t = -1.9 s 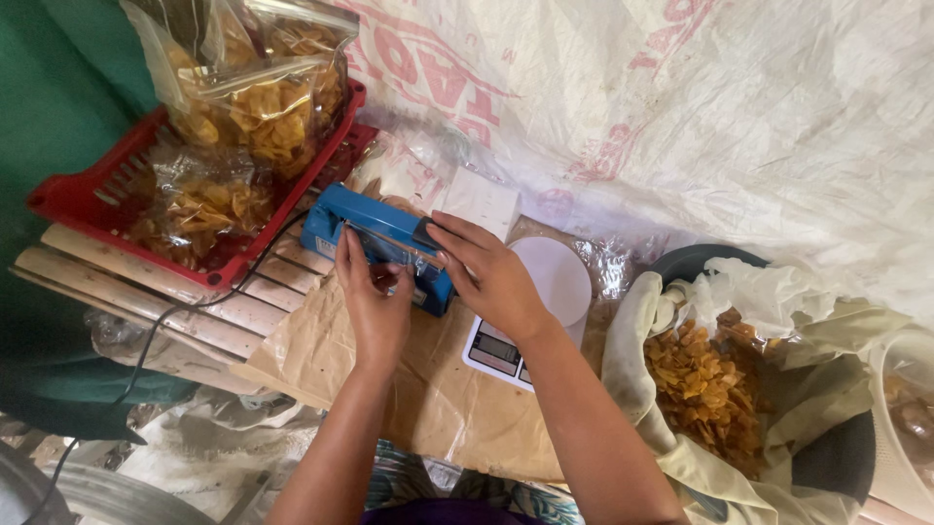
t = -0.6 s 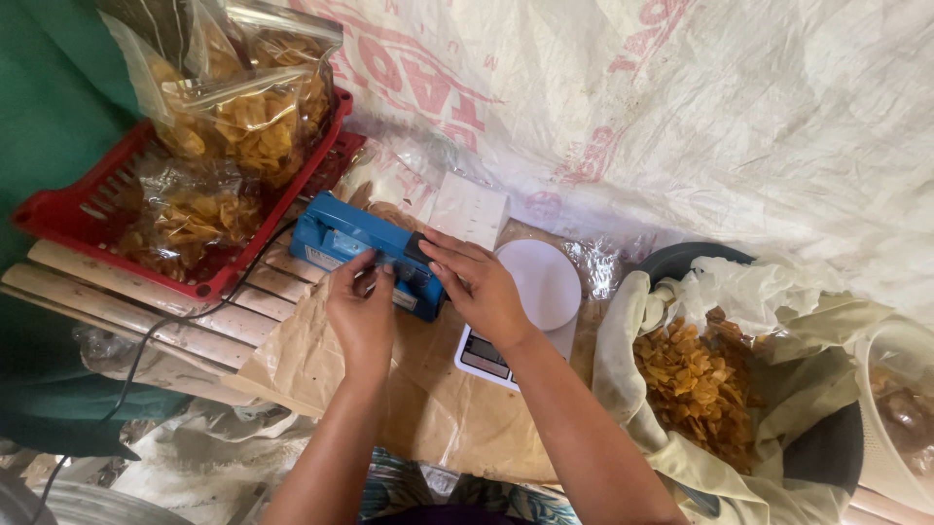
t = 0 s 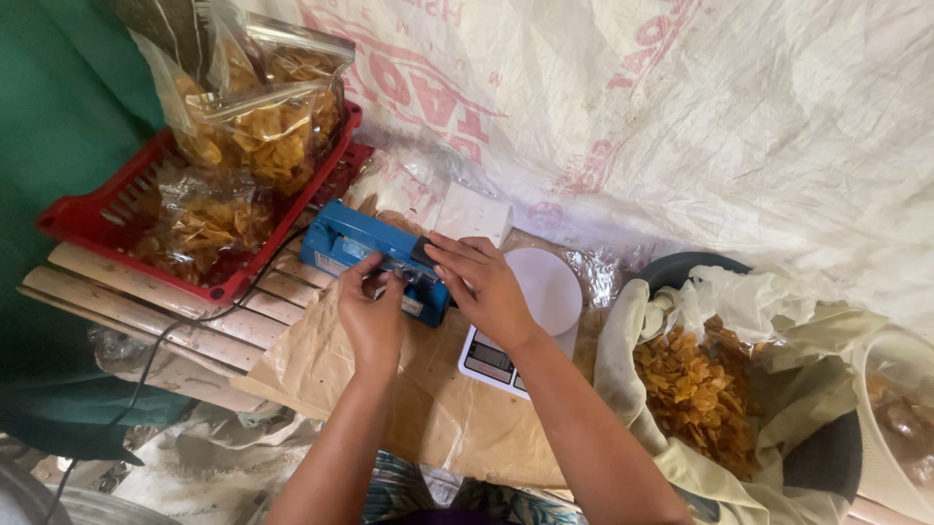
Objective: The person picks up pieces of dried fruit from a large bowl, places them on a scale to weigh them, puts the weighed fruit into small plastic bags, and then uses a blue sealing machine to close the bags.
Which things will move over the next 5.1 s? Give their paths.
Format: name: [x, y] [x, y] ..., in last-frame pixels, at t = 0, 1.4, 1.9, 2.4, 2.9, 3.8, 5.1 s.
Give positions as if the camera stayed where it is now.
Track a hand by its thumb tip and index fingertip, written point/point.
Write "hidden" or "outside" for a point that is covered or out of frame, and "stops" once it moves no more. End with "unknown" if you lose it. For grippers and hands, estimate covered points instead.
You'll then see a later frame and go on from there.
small filled bag of fruit chips: [388, 270] [387, 271] hidden hidden hidden [443, 268] [554, 306]
left hand: [397, 273]/[381, 257] [403, 274]/[375, 256] [387, 264]/[392, 278] [393, 264]/[398, 277] [396, 264]/[399, 278] [432, 246]/[429, 261] [553, 311]/[547, 294]
right hand: [439, 272]/[428, 247] [431, 272]/[423, 248] [432, 275]/[424, 252] [430, 275]/[422, 249] [430, 275]/[422, 251] [465, 282]/[471, 228] [652, 269]/[601, 281]

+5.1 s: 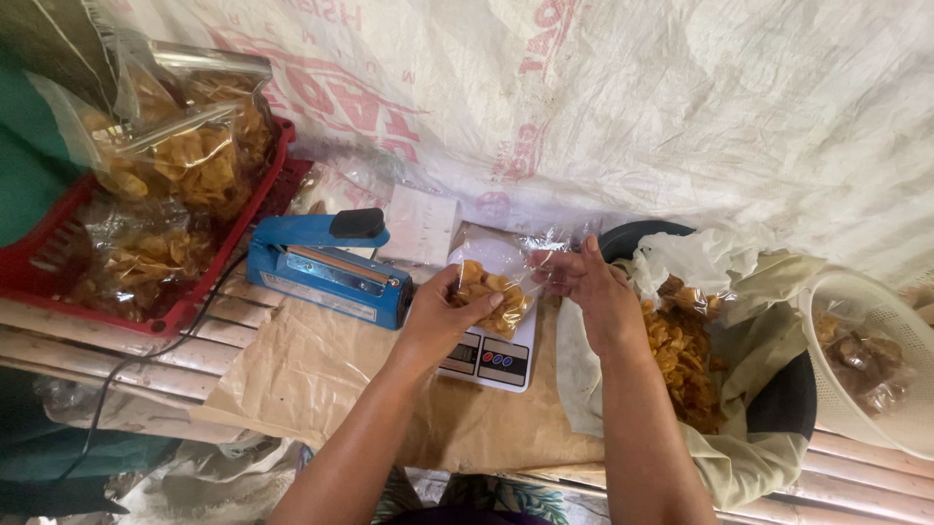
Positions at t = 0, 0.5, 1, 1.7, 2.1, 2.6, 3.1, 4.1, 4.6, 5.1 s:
small filled bag of fruit chips: [496, 292] [524, 283] [752, 316] [735, 344] stops
small clear plastic bag: hidden hidden hidden hidden hidden [430, 229] [432, 226] [536, 306] [512, 303] [540, 327]
left hand: [498, 297]/[492, 281] [520, 290]/[512, 277] [489, 284]/[491, 269] [434, 247]/[435, 233] [429, 251]/[431, 236] [414, 253]/[419, 241] [421, 246]/[421, 238] [497, 303]/[513, 298] [493, 302]/[478, 323] [528, 316]/[515, 318]
right hand: [586, 242]/[541, 261] [576, 258]/[559, 261] [800, 306]/[791, 306] [510, 234]/[506, 220] [432, 262]/[429, 248] [447, 248]/[443, 242] [431, 266]/[427, 247] [581, 281]/[569, 278] [522, 328]/[542, 307] [567, 341]/[555, 319]

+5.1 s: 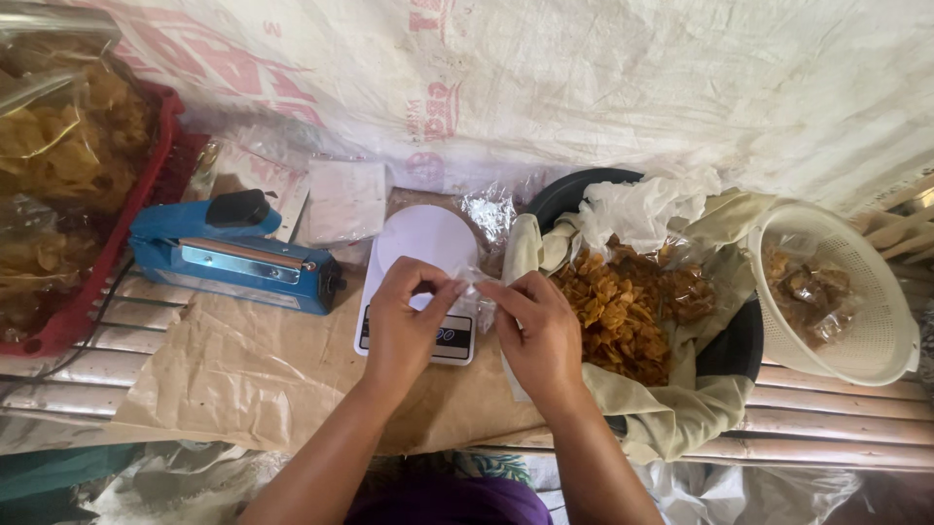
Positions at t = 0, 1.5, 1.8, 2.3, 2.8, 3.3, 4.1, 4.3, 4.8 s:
small clear plastic bag: [470, 296] [496, 273] [497, 269] [498, 271] [503, 259] [532, 276] stops
left hand: [457, 285]/[443, 288] [481, 271]/[494, 254] [480, 267]/[492, 246] [482, 271]/[498, 250] [490, 256]/[502, 237] [517, 274]/[529, 253] stops
right hand: [502, 307]/[485, 286] [615, 292]/[616, 271] [591, 383]/[615, 309] [584, 298]/[590, 268] [599, 309]/[601, 294] [592, 285]/[590, 272] [570, 282]/[579, 272] [598, 276]/[603, 278] [565, 265]/[572, 254]

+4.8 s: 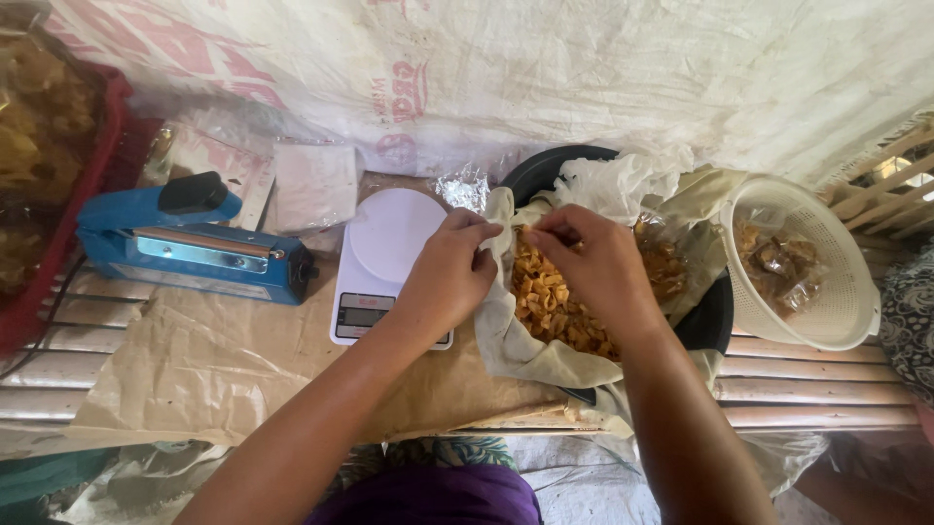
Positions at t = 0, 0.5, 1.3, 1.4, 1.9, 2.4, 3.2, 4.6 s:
small clear plastic bag: [501, 254] [508, 263] [503, 263] [504, 260] [505, 267] [509, 272] [489, 261] [507, 269]
left hand: [488, 252]/[500, 229] [494, 265]/[506, 241] [496, 264]/[509, 241] [491, 264]/[506, 243] [490, 269]/[503, 246] [506, 277]/[514, 254] [476, 260]/[487, 236] [495, 276]/[505, 249]
right hand: [533, 241]/[541, 230] [557, 278]/[558, 272] [510, 264]/[511, 253] [525, 256]/[526, 249] [572, 300]/[571, 283] [555, 275]/[540, 263] [538, 289]/[541, 280] [560, 265]/[566, 266]

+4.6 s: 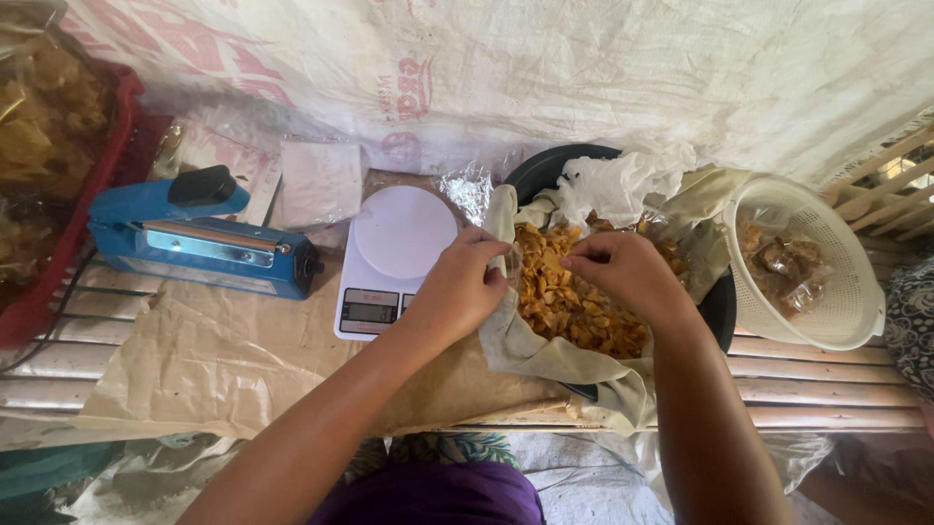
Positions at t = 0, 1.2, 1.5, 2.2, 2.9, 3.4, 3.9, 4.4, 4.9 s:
small clear plastic bag: [511, 267] [516, 268] [517, 273] [503, 259] [497, 262] [490, 258] [505, 262] [510, 261] [494, 262]
left hand: [498, 274]/[509, 247] [501, 276]/[514, 245] [512, 281]/[516, 252] [485, 263]/[496, 236] [485, 272]/[493, 240] [480, 261]/[492, 232] [492, 267]/[502, 238] [504, 272]/[509, 240] [480, 265]/[490, 238]
right hand: [563, 263]/[569, 264] [571, 307]/[575, 304] [556, 257]/[566, 262] [585, 298]/[589, 287] [530, 249]/[526, 236] [587, 281]/[588, 275] [566, 260]/[571, 253] [543, 245]/[535, 228] [542, 242]/[537, 226]

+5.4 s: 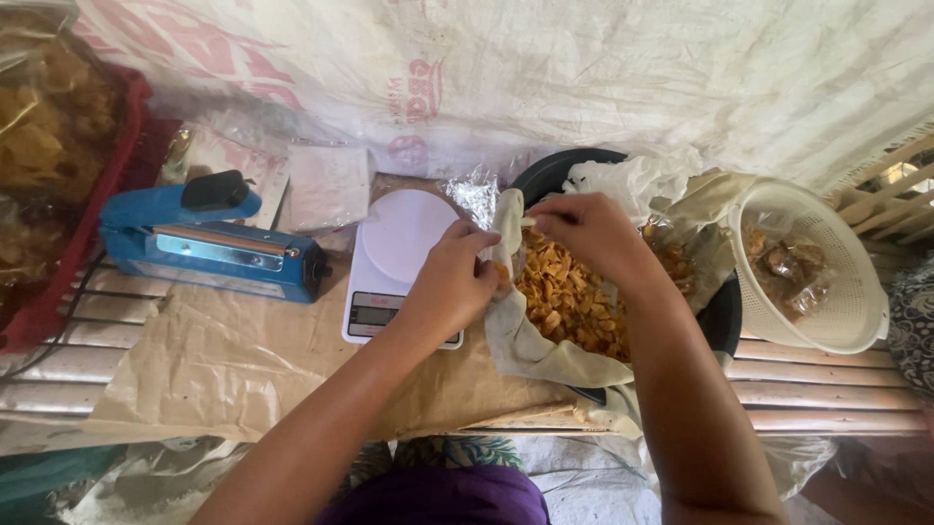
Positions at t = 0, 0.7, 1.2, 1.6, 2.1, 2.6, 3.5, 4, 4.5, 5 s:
small clear plastic bag: [501, 265] [500, 263] [493, 258] [498, 263] [495, 263] [489, 262] [469, 256] [477, 259] [480, 262] [484, 266]
left hand: [488, 266]/[498, 238] [491, 266]/[496, 237] [486, 262]/[495, 234] [487, 264]/[498, 235] [482, 266]/[492, 236] [478, 262]/[488, 232] [456, 256]/[468, 225] [467, 260]/[478, 231] [470, 264]/[482, 234] [478, 268]/[488, 238]
right hand: [542, 225]/[536, 215] [545, 208]/[540, 209] [579, 243]/[587, 251] [577, 242]/[572, 241] [566, 336]/[603, 308] [575, 347]/[594, 313] [583, 351]/[594, 321] [580, 251]/[577, 235] [575, 281]/[570, 269] [557, 293]/[556, 277]

